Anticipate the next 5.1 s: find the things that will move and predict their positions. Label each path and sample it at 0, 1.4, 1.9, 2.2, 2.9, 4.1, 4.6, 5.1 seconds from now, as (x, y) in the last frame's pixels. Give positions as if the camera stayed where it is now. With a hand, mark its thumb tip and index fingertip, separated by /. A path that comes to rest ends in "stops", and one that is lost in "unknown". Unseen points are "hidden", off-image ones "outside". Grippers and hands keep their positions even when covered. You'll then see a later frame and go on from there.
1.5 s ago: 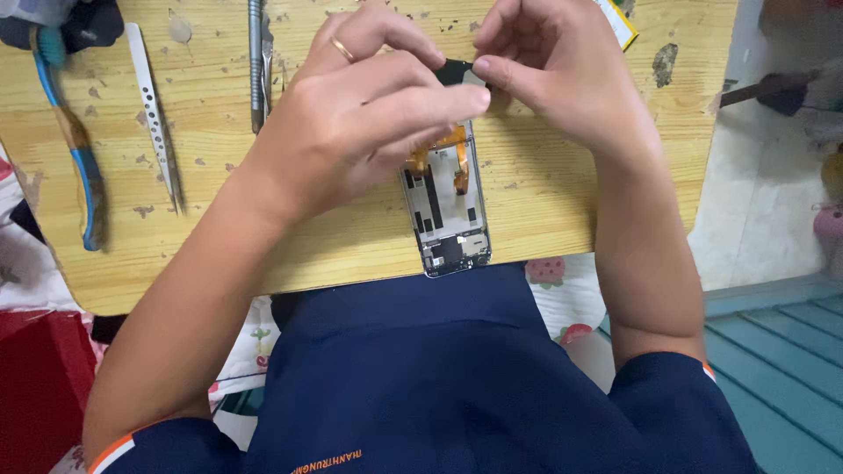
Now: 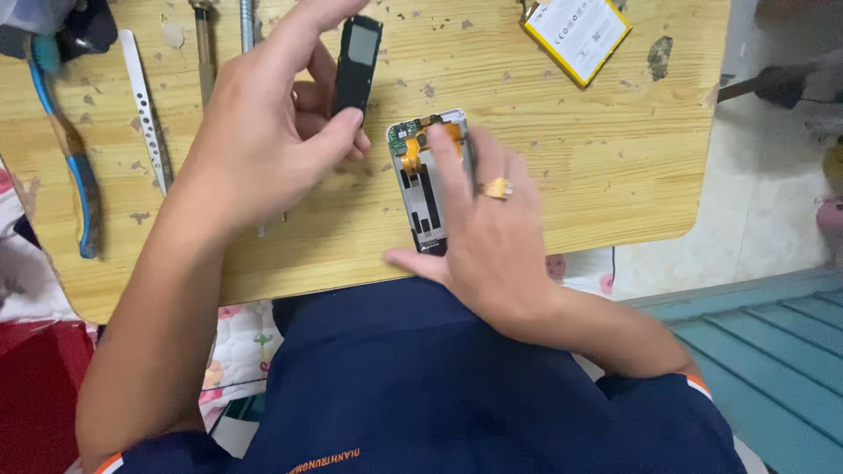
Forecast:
opened smartphone chassis: (435, 188) (472, 116) (471, 115) (475, 115) (474, 116) (468, 122) stops
black speaker cover module: (356, 68) (404, 120) stops
orange ribbon flex cable: (411, 155) (450, 150) (455, 146) (456, 146) (454, 153) (438, 141) (421, 150) (422, 148)
left hand: (347, 110)/outside (403, 166)/(406, 71) (405, 167)/(411, 74) (402, 162)/(415, 75) (408, 165)/(411, 76) (409, 162)/(409, 79) (410, 168)/(410, 80) (407, 160)/(412, 86)
right hand: (389, 262)/(440, 129) (447, 144)/(459, 153) (446, 151)/(465, 150) (445, 151)/(458, 155) (442, 161)/(439, 151) (435, 84)/(438, 81) (436, 114)/(435, 94) unknown

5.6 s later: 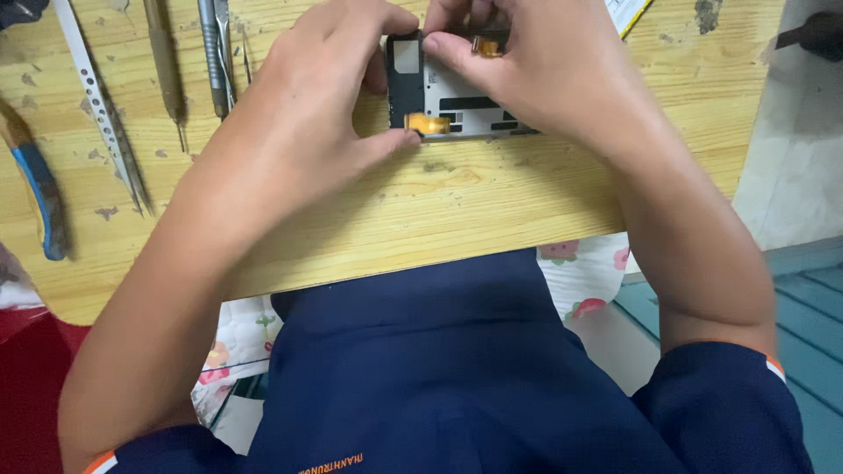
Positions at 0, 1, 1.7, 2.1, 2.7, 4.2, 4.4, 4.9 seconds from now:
opened smartphone chassis: (474, 87) (477, 84) (476, 84) (476, 85) (476, 87) (487, 95) (482, 99) (450, 236)
black speaker cover module: (406, 82) (407, 80) (406, 80) (407, 82) (408, 83) (412, 93) (409, 90) (413, 133)
orange ribbon flex cable: (427, 124) (433, 125) (438, 126) (441, 126) (440, 123) (455, 118) (440, 141) (337, 174)
left hand: (412, 139)/(414, 47) (412, 140)/(419, 40) (413, 145)/(401, 52) (411, 136)/(419, 44) (425, 142)/(415, 30) (423, 150)/(414, 41) (413, 140)/(418, 48) (412, 120)/(424, 105)
right hand: (435, 42)/(442, 39) (441, 28)/(467, 30) unknown

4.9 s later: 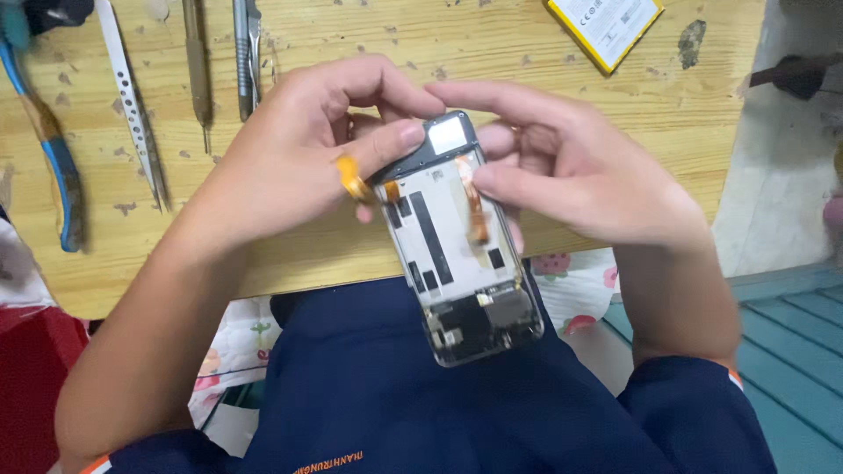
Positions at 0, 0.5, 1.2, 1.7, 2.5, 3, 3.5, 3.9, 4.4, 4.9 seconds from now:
opened smartphone chassis: (454, 240) (460, 292) (457, 274) (459, 279) (464, 205) (468, 133) (459, 132) (459, 145) (461, 150) (470, 124)
black speaker cover module: (424, 145) (429, 187) (424, 185) (424, 188) (427, 143) (429, 74) (428, 78) (431, 94) (432, 83) (409, 88)
orange ribbon flex cable: (353, 179) (384, 197) (406, 201) (425, 208) (390, 212) (401, 161) (395, 174) (400, 202) (384, 176) (389, 143)
left hand: (425, 133)/(435, 120) (433, 171)/(445, 168) (429, 165)/(444, 160) (430, 171)/(446, 164) (419, 131)/(427, 118) (422, 93)/(429, 51) (419, 96)/(410, 66) (422, 110)/(414, 85) (395, 69)/(444, 22) (431, 101)/(419, 44)
right hand: (471, 182)/(427, 95) (483, 217)/(444, 138) (471, 199)/(470, 172) (477, 188)/(490, 193) (487, 125)/(451, 108) (443, 69)/(470, 86) (459, 72)/(462, 84) (458, 83)/(460, 98) (441, 96)/(409, 28) (444, 90)/(436, 55)

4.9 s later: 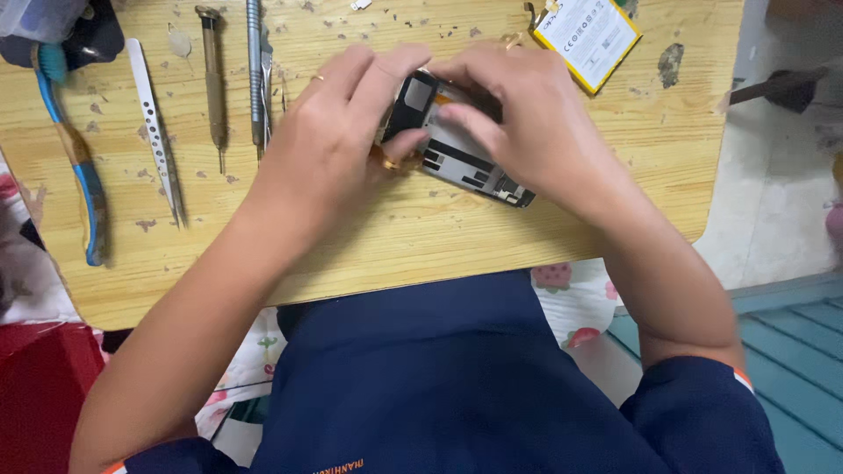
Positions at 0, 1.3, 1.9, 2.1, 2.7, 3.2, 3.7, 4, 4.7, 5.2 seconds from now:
opened smartphone chassis: (464, 142) (466, 143) (464, 144) (465, 142) (464, 143) (461, 144) (464, 147) (464, 154) (459, 162) (459, 175)
orange ribbon flex cable: (389, 161) (426, 180) (424, 174) (429, 160) (436, 170) (431, 174) (428, 229) stops
left hand: (427, 122)/(415, 72) (432, 158)/(421, 82) (410, 133)/(417, 81) (408, 131)/(415, 79) (404, 133)/(418, 80) (411, 138)/(418, 69) (390, 118)/(392, 100) (440, 110)/(429, 85) (433, 104)/(430, 108) (441, 123)/(441, 119)
right hand: (439, 112)/(432, 81) (439, 102)/(455, 103) (445, 97)/(456, 103) (445, 94)/(457, 102) (449, 92)/(457, 100) (441, 91)/(444, 97) (458, 103)/(451, 96) (458, 109)/(462, 89) (472, 114)/(458, 116) (459, 129)/(446, 142)

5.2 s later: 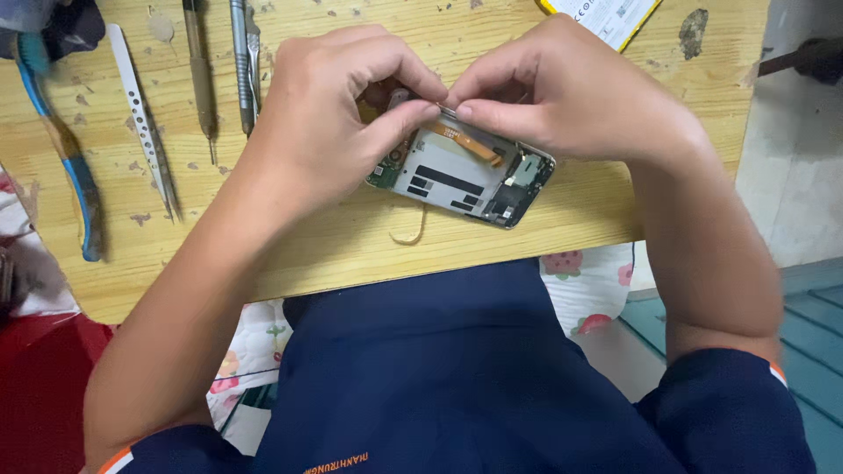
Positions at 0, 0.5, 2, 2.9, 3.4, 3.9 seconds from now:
opened smartphone chassis: (460, 161) (458, 164) (468, 148) (490, 100) (461, 133) (468, 126)
orange ribbon flex cable: (419, 229) (419, 229) (419, 229) (421, 230) (392, 171) (455, 171)
left hand: (438, 105)/(438, 101) (438, 106)/(439, 103) (417, 84)/(425, 90) (399, 162)/(386, 183) (391, 154)/(383, 159) (410, 170)/(402, 160)
right hand: (458, 112)/(446, 126) (455, 116)/(452, 133) (442, 86)/(453, 108) (474, 39)/(466, 49) (465, 97)/(413, 80) (436, 180)/(456, 167)

